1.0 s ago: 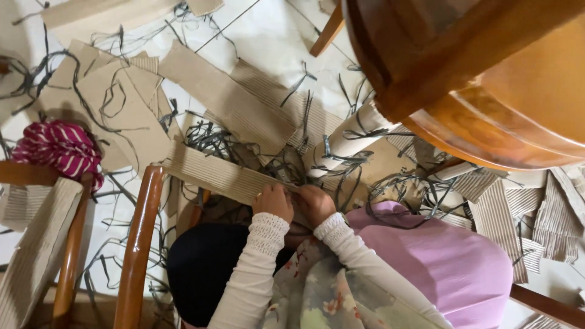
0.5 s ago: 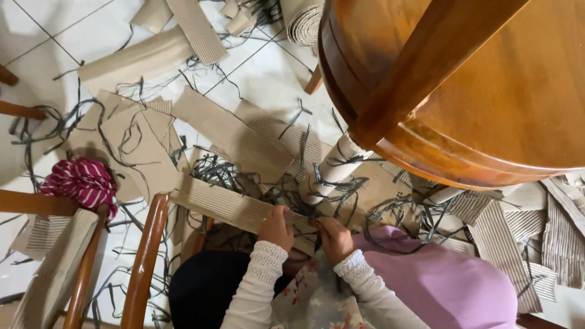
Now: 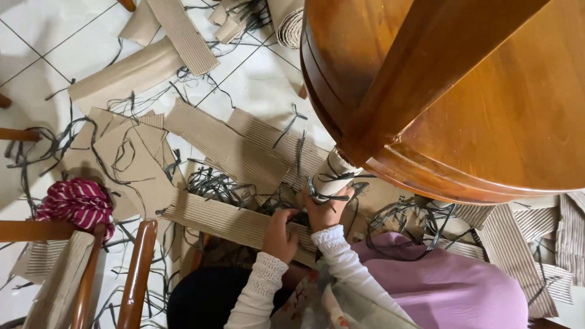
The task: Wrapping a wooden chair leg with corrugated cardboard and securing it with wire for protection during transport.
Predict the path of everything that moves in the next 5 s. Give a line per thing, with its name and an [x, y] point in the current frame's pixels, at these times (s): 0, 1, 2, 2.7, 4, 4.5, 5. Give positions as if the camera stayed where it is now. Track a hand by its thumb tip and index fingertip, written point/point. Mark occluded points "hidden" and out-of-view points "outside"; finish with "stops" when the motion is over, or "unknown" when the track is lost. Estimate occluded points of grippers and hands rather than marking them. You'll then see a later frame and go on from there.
wooden chair with round seat: [462, 78] [486, 59] [530, 64] [545, 84] outside outside [575, 118]
left hand: [292, 228]/[296, 211] [323, 234]/[321, 212] [399, 260]/[403, 227] [371, 243]/[380, 229] [384, 175]/[373, 152] [401, 144]/[386, 123] [386, 166]/[371, 149]
right hand: [303, 191]/[336, 178] [335, 209]/[351, 190] [408, 224]/[432, 208] [418, 214]/[427, 218] [447, 236]/[496, 250] unknown

